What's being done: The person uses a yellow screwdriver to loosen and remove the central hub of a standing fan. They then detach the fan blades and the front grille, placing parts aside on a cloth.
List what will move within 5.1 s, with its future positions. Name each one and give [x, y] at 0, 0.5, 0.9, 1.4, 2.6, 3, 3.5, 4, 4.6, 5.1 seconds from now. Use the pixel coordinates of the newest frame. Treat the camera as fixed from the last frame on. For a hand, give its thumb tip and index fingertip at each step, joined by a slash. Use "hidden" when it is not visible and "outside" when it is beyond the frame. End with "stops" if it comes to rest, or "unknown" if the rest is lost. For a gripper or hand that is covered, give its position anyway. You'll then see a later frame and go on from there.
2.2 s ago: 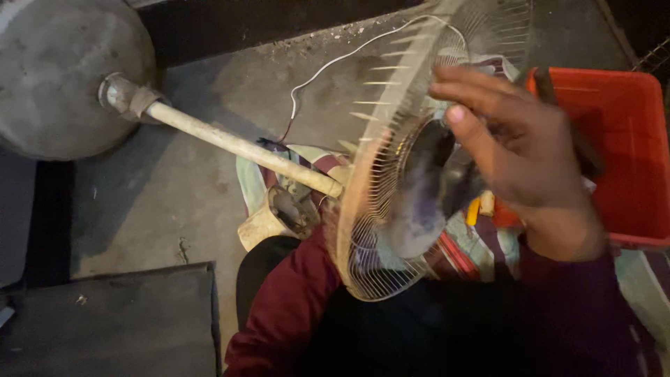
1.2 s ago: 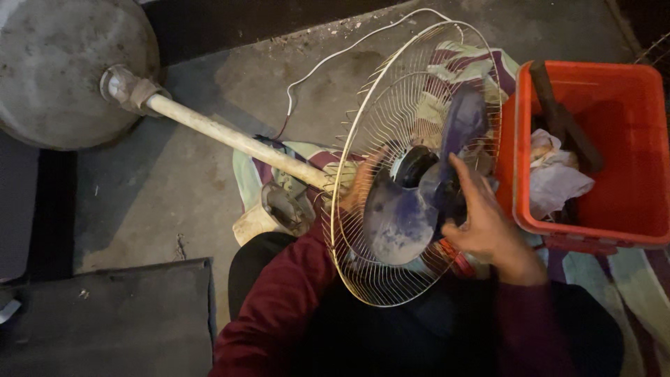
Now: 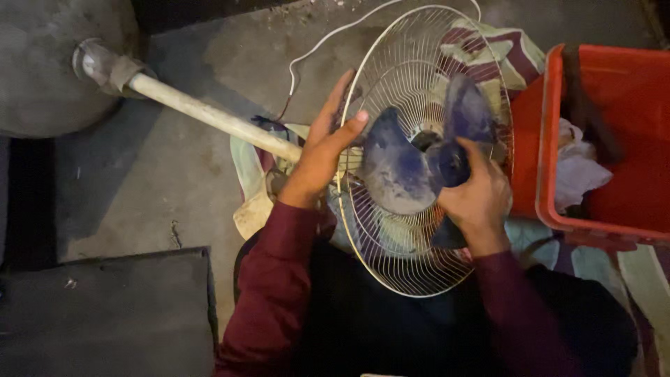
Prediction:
fan head with wire grille, blue blades and motor: [427, 155] [413, 156] [414, 153] [412, 152] [409, 157] [409, 152] [406, 154] [405, 152] [407, 154] [408, 140]
left hand: [360, 118]/[351, 76] [355, 129]/[348, 84] [408, 146]/[404, 115] [416, 163]/[405, 120] [401, 158]/[397, 134] [397, 155]/[390, 123] [391, 177]/[392, 129] [382, 158]/[383, 120] [390, 160]/[393, 124] [398, 161]/[401, 129]
right hand: [446, 171]/[463, 143] [416, 164]/[443, 128] [426, 158]/[436, 122] [419, 168]/[435, 122] [499, 148]/[508, 136] [496, 151]/[500, 144] [473, 157]/[466, 153] [460, 174]/[472, 164] [437, 275]/[436, 239] [448, 232]/[453, 220]

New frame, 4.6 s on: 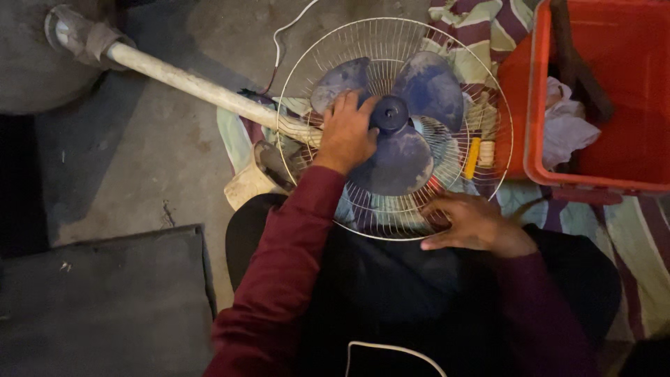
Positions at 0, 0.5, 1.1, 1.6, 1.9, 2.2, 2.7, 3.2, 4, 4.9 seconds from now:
fan head with wire grille, blue blades and motor: [393, 126] [393, 110] [399, 97] [400, 75] [400, 83] [398, 87] [409, 86] [437, 54] [457, 52] [448, 65]
left hand: [376, 133]/[377, 94] [383, 133]/[385, 99] [417, 177]/[410, 145] [394, 109]/[384, 102] [391, 118]/[381, 114] [360, 100]/[348, 99] [354, 98]/[342, 95] [281, 80]/[290, 71] [304, 100]/[300, 89] [438, 146]/[437, 134]
right hand: [427, 247]/[426, 211] [436, 203]/[441, 190] [446, 157]/[465, 135] [399, 144]/[423, 120] [377, 143]/[392, 123] [364, 139]/[402, 109] [365, 145]/[390, 118] [445, 129]/[495, 86] [461, 136]/[531, 97] [464, 137]/[538, 103]

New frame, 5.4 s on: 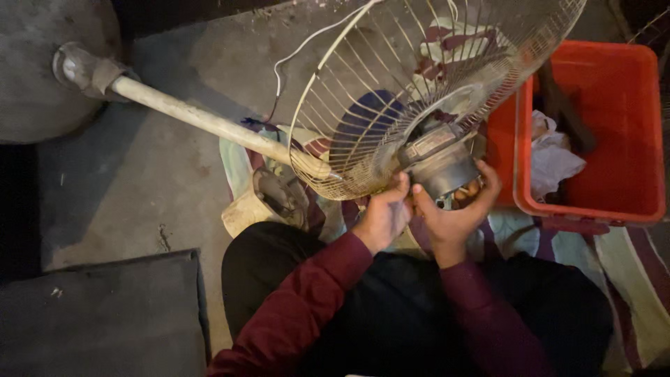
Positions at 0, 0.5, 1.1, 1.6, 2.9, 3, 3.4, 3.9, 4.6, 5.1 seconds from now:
fan head with wire grille, blue blades and motor: [429, 113] [432, 116] [436, 125] [431, 123] [431, 131] [425, 126] [416, 117] stops
yellow screwdriver: [445, 199] [445, 199] [445, 199] [445, 199] [469, 178] [466, 178] [476, 166] [497, 146] [460, 144] [457, 144]
left hand: [406, 171]/[418, 175] [432, 187]/[421, 161] [435, 198]/[418, 166] [424, 189]/[410, 172] [423, 191]/[400, 175] [420, 186]/[392, 172] [408, 179]/[405, 164] [402, 181]/[403, 169] [405, 181]/[399, 163] [406, 182]/[403, 166]
right hand: [418, 187]/[480, 163] [414, 198]/[472, 177] [416, 205]/[469, 186] [443, 203]/[456, 183] [455, 182]/[472, 173] [450, 190]/[470, 178] [488, 164]/[501, 158] [519, 129]/[536, 116] [490, 127]/[506, 113] [489, 118]/[499, 118]

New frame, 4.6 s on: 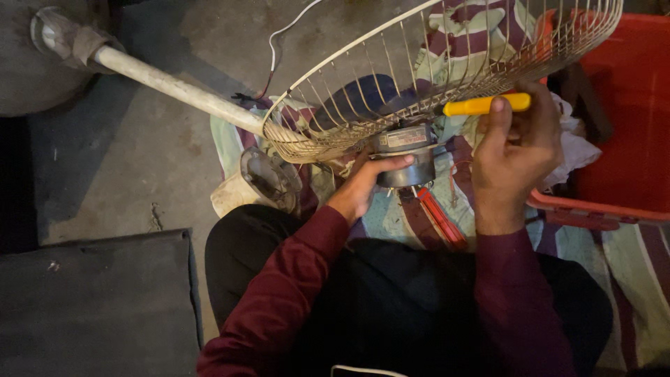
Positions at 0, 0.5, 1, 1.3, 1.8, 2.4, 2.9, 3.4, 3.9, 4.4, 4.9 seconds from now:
fan head with wire grille, blue blades and motor: [419, 96] [420, 94] [422, 97] [419, 101] [420, 104] [419, 105] [416, 112] [402, 94] [406, 100] [408, 116] [403, 110]
yellow screwdriver: [477, 106] [479, 104] [474, 107] [467, 112] [468, 113] [463, 120] [438, 128] [426, 113] [422, 121] [405, 134] [403, 130]
left hand: [407, 160]/[401, 141] [408, 161]/[405, 145] [411, 162]/[408, 148] [414, 165]/[394, 141] [416, 165]/[397, 143] [415, 167]/[397, 146] [414, 169]/[399, 148] [409, 160]/[387, 134] [409, 166]/[382, 135] [406, 163]/[387, 140] [391, 143]/[397, 131]
right hand: [501, 102]/[519, 86] [501, 91]/[511, 92] [495, 96]/[507, 91] [481, 103]/[500, 99] [476, 113]/[515, 105] [479, 126]/[500, 112] [460, 128]/[470, 142] [429, 107]/[452, 117] [430, 121]/[441, 115] [416, 147]/[430, 153] [420, 146]/[436, 155]

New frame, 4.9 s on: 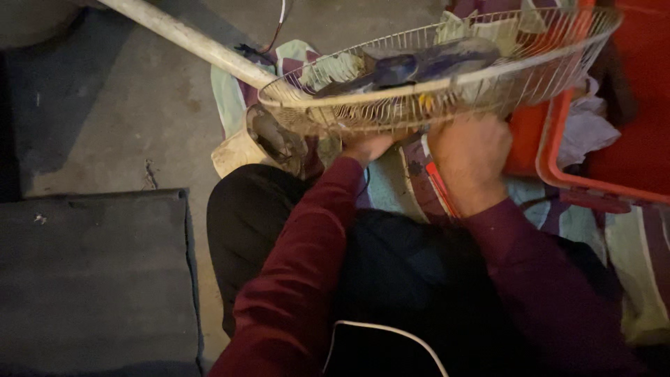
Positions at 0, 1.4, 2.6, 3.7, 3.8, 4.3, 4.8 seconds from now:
fan head with wire grille, blue blades and motor: [421, 84] [418, 78] [433, 75] [432, 64] [431, 66] [439, 62] [437, 54]
yellow screwdriver: [427, 103] [418, 110] [456, 114] [486, 94] [486, 93] [476, 98] [476, 82]
left hand: [407, 117]/[412, 106] [402, 126]/[382, 109] [429, 154]/[410, 113] [439, 145]/[416, 105] [440, 142]/[416, 104] [440, 140]/[419, 101] [443, 136]/[418, 98]
right hand: [441, 121]/[457, 132] [422, 134]/[436, 144] [450, 123]/[474, 105] [494, 92]/[517, 83] [494, 87]/[516, 73] [482, 99]/[504, 85] [481, 83]/[502, 67]

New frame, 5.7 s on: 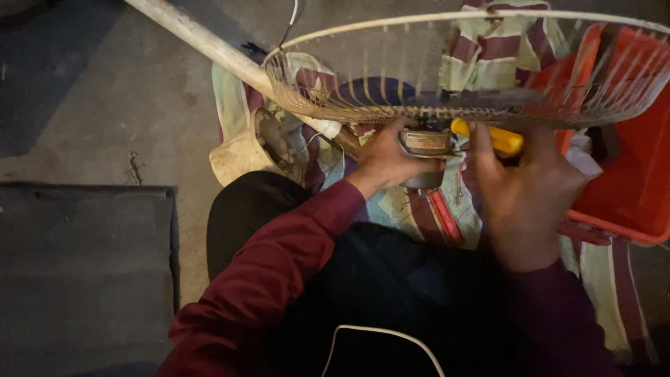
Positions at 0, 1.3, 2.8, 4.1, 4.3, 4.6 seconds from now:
fan head with wire grille, blue blades and motor: [440, 94] [436, 92] [457, 114] [433, 134] stops
yellow screwdriver: [478, 134] [456, 133] [468, 147] [444, 148] stops
left hand: [441, 169]/[417, 126] [436, 168]/[414, 121] [440, 137]/[429, 106] [418, 123]/[409, 116] stops
right hand: [480, 130]/[506, 123] [467, 147]/[477, 131] [477, 156]/[480, 150] [474, 189]/[467, 188] [472, 187]/[467, 192] [471, 189]/[474, 206]

